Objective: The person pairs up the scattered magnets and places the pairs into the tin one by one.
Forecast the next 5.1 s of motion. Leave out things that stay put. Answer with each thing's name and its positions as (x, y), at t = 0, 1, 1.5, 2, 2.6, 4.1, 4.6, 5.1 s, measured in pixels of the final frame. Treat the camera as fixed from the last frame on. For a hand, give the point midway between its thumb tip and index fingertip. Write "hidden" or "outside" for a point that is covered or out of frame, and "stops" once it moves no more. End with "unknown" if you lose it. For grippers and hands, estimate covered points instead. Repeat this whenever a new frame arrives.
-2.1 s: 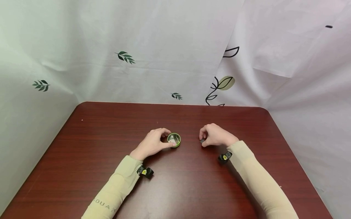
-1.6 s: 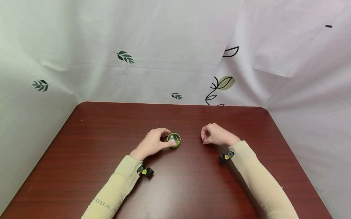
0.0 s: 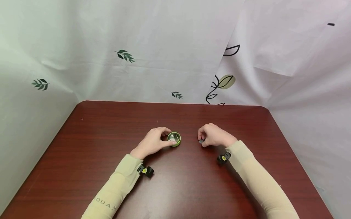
pair of dark round magnets: (201, 141) (202, 139) (203, 139) (202, 139) (202, 138) (198, 135) (190, 132) (185, 130)
right hand: (200, 144) (200, 141) (202, 140) (201, 141) (200, 141) (197, 137) (189, 133) (183, 132)

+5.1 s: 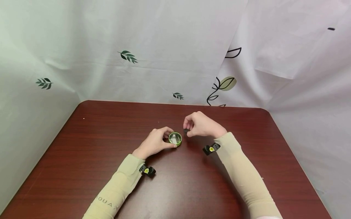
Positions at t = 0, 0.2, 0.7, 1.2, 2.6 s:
pair of dark round magnets: (186, 131) (184, 131) (178, 131) (175, 134) (172, 138)
right hand: (184, 132) (182, 132) (176, 133) (173, 135) (171, 140)

